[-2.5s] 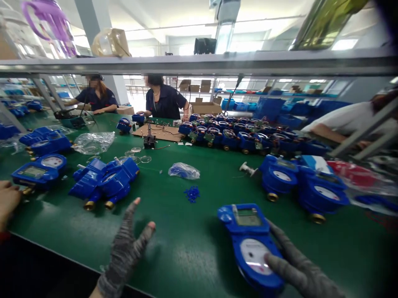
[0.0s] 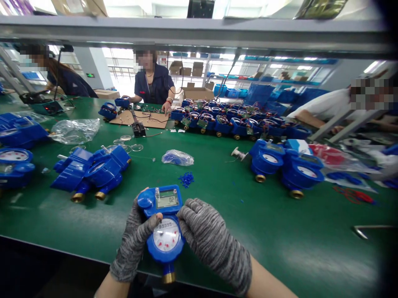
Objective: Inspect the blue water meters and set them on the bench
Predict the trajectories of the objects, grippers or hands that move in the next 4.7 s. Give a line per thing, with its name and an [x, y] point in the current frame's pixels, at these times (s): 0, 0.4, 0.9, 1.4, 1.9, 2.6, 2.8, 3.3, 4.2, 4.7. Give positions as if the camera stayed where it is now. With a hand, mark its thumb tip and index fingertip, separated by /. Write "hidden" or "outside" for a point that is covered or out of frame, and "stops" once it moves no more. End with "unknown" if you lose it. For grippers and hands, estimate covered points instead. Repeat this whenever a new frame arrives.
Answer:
blue water meter: [164, 222] [164, 221] [162, 223] [164, 222] [162, 224] [157, 218] [157, 219] [159, 214] [164, 216] [171, 216]
left hand: [158, 212]/[147, 191] [160, 211]/[148, 191] [155, 212]/[146, 193] [151, 211]/[148, 193] [152, 210]/[149, 194] [145, 206]/[148, 196] [145, 206]/[148, 196] [146, 207]/[145, 206] [164, 236]/[149, 204] [167, 236]/[165, 207]
right hand: [181, 222]/[178, 217] [181, 233]/[179, 231] [197, 182]/[196, 180] [201, 182]/[200, 184] [200, 182]/[199, 182] [148, 222]/[145, 220] [146, 221]/[143, 219] [143, 237]/[145, 231] [195, 180]/[195, 181] [202, 214]/[199, 217]

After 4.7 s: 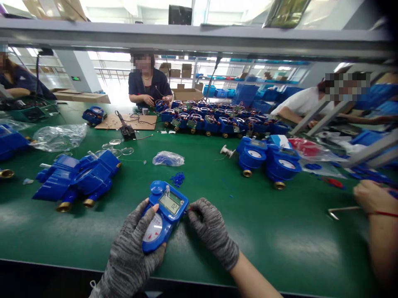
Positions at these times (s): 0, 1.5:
right hand: [192, 211]/[189, 214] [185, 208]/[182, 205]

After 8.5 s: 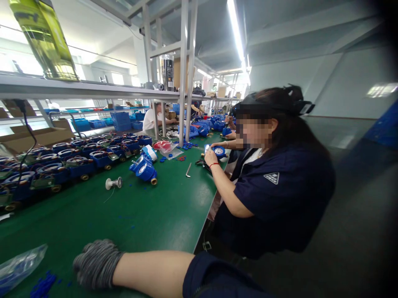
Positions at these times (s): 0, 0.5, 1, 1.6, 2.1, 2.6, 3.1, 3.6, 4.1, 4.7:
right hand: [72, 285]/[77, 270] [73, 278]/[81, 269] outside outside outside [60, 287]/[60, 292] unknown

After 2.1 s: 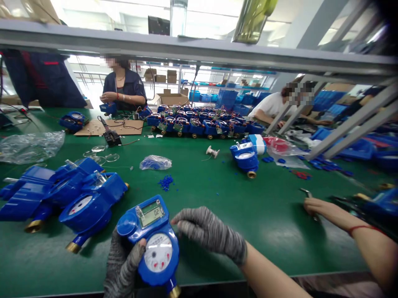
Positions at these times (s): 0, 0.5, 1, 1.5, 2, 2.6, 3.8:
blue water meter: [152, 238] [152, 239] [148, 229] [146, 228] [147, 230] [159, 238] [164, 225]
left hand: [143, 234]/[130, 217] [134, 234]/[127, 217] [131, 235]/[130, 222] [132, 239]/[130, 226] [135, 237]/[125, 218] [149, 243]/[135, 218] [148, 231]/[145, 206]
right hand: [180, 218]/[174, 219] [178, 189]/[177, 191] [139, 248]/[137, 249] [130, 271]/[132, 259] [143, 258]/[138, 248] [177, 182]/[176, 183] [185, 211]/[183, 209]

